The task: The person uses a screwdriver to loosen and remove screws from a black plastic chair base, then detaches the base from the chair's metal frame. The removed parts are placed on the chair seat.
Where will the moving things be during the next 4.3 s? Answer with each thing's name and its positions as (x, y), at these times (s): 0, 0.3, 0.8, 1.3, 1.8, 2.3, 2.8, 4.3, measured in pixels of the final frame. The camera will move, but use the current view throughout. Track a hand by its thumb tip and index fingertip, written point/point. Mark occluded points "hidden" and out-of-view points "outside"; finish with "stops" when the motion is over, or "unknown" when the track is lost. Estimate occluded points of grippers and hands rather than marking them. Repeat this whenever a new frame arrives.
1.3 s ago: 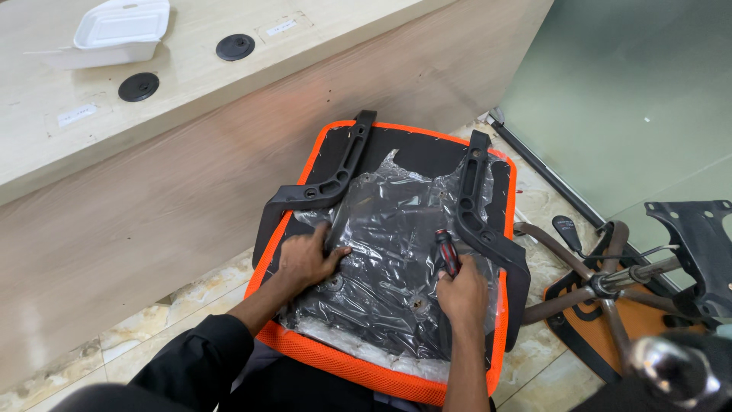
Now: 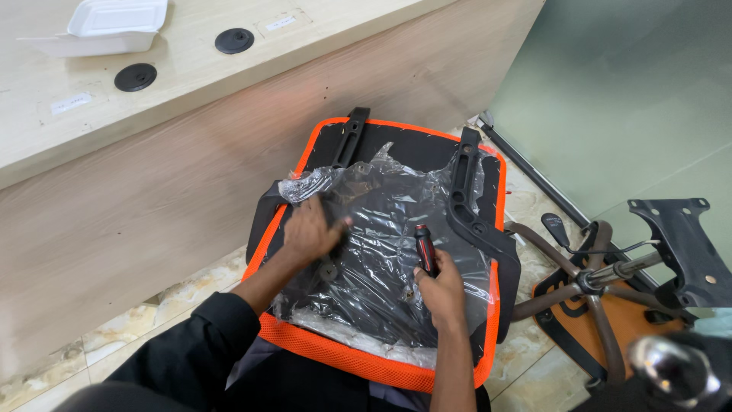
red and black screwdriver: (427, 252) (426, 248) (425, 234) (421, 244) (418, 250) (381, 288) (426, 253) (374, 239)
clear plastic wrap: (383, 246) (406, 268) (424, 277) (416, 287) (417, 294) (400, 286) (425, 283) (384, 249)
left hand: (347, 219)/(314, 199) (390, 264)/(388, 262) (401, 284)/(401, 283) (390, 286)/(393, 286) (389, 262)/(393, 251) (377, 239)/(390, 241) (388, 286)/(385, 279) (357, 223)/(373, 235)
right hand: (414, 271)/(428, 251) (410, 261)/(420, 249) (411, 245)/(427, 244) (408, 258)/(421, 257) (405, 265)/(415, 265) (366, 308)/(369, 289) (407, 267)/(416, 269) (355, 255)/(370, 261)

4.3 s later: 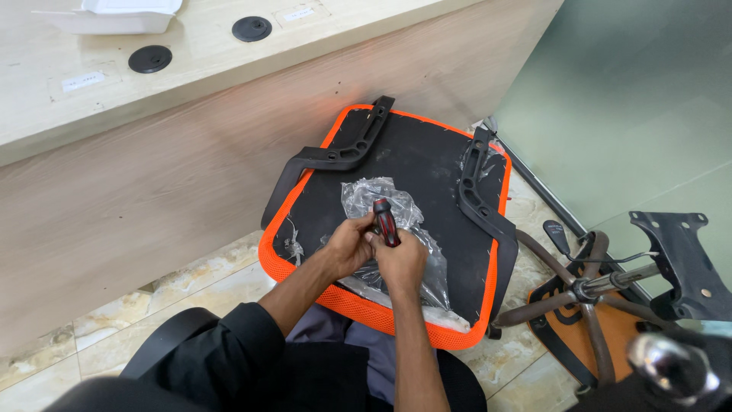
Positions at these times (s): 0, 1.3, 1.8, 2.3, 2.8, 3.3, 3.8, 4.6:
red and black screwdriver: (387, 224) (326, 229) (324, 225) (327, 223) (370, 235) (375, 246) (405, 258) (412, 265)
clear plastic wrap: (395, 235) (395, 246) (400, 245) (440, 239) (455, 256) (479, 257) (494, 268) (516, 292)
left hand: (370, 209)/(385, 221) (329, 236)/(318, 231) (333, 234)/(314, 233) (333, 233)/(315, 232) (367, 246)/(358, 240) (375, 256)/(361, 246) (401, 267)/(392, 253) (413, 276)/(399, 261)
right hand: (367, 239)/(381, 246) (325, 265)/(334, 257) (318, 260)/(324, 258) (366, 249)/(375, 253) (367, 273)/(383, 273) (416, 259)/(427, 259) (410, 284)/(432, 274) (422, 287)/(451, 265)

